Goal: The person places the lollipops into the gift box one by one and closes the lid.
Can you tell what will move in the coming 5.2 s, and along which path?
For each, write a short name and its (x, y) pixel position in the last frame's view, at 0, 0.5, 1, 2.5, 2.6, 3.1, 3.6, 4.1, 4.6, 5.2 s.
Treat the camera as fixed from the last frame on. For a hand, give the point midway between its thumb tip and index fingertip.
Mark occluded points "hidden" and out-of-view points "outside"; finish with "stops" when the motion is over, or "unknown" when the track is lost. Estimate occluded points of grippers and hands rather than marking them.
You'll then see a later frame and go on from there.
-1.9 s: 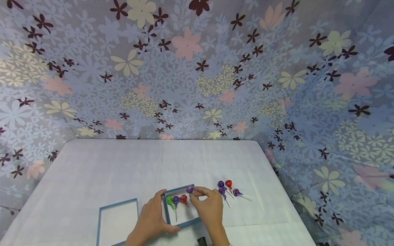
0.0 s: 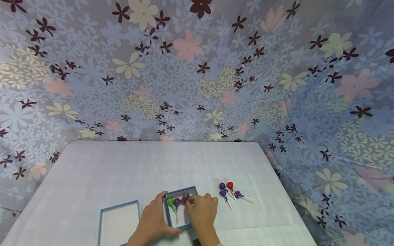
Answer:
right hand: (193, 199) (194, 200) (193, 199) (226, 189) (229, 189) stops

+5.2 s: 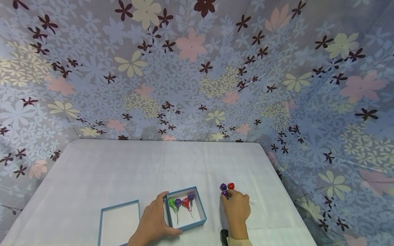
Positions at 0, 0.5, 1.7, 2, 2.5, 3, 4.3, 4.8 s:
purple lollipop: (225, 193) (225, 193) (212, 188) (208, 188) (197, 192) (187, 195) (184, 199) (183, 199)
right hand: (230, 192) (230, 192) (217, 188) (213, 189) (201, 192) (192, 194) (188, 199) (187, 200)

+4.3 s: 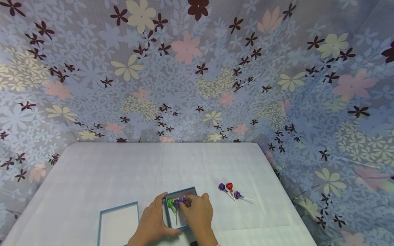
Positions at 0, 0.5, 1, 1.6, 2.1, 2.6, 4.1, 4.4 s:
right hand: (187, 199) (186, 201) (185, 202) (194, 193) (205, 187) (219, 183) (227, 184) (227, 184)

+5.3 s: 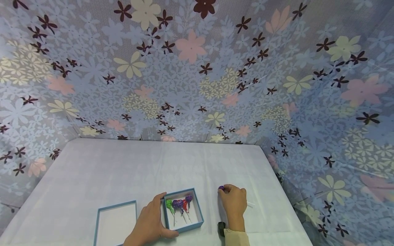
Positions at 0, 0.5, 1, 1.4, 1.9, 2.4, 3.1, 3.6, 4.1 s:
purple lollipop: (222, 188) (222, 186) (216, 187) (213, 187) (206, 189) (198, 189) (187, 194) (185, 195) (186, 197)
right hand: (226, 187) (226, 185) (221, 186) (217, 187) (211, 188) (203, 188) (192, 193) stops

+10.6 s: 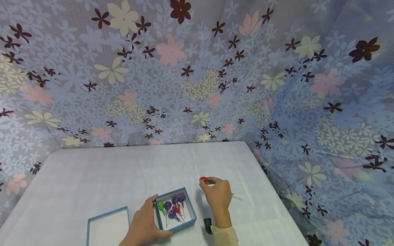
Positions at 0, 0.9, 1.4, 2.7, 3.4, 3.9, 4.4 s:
red lollipop: (203, 180) (183, 190) (178, 196) (172, 200) stops
right hand: (208, 180) (188, 190) (182, 195) (176, 200) stops

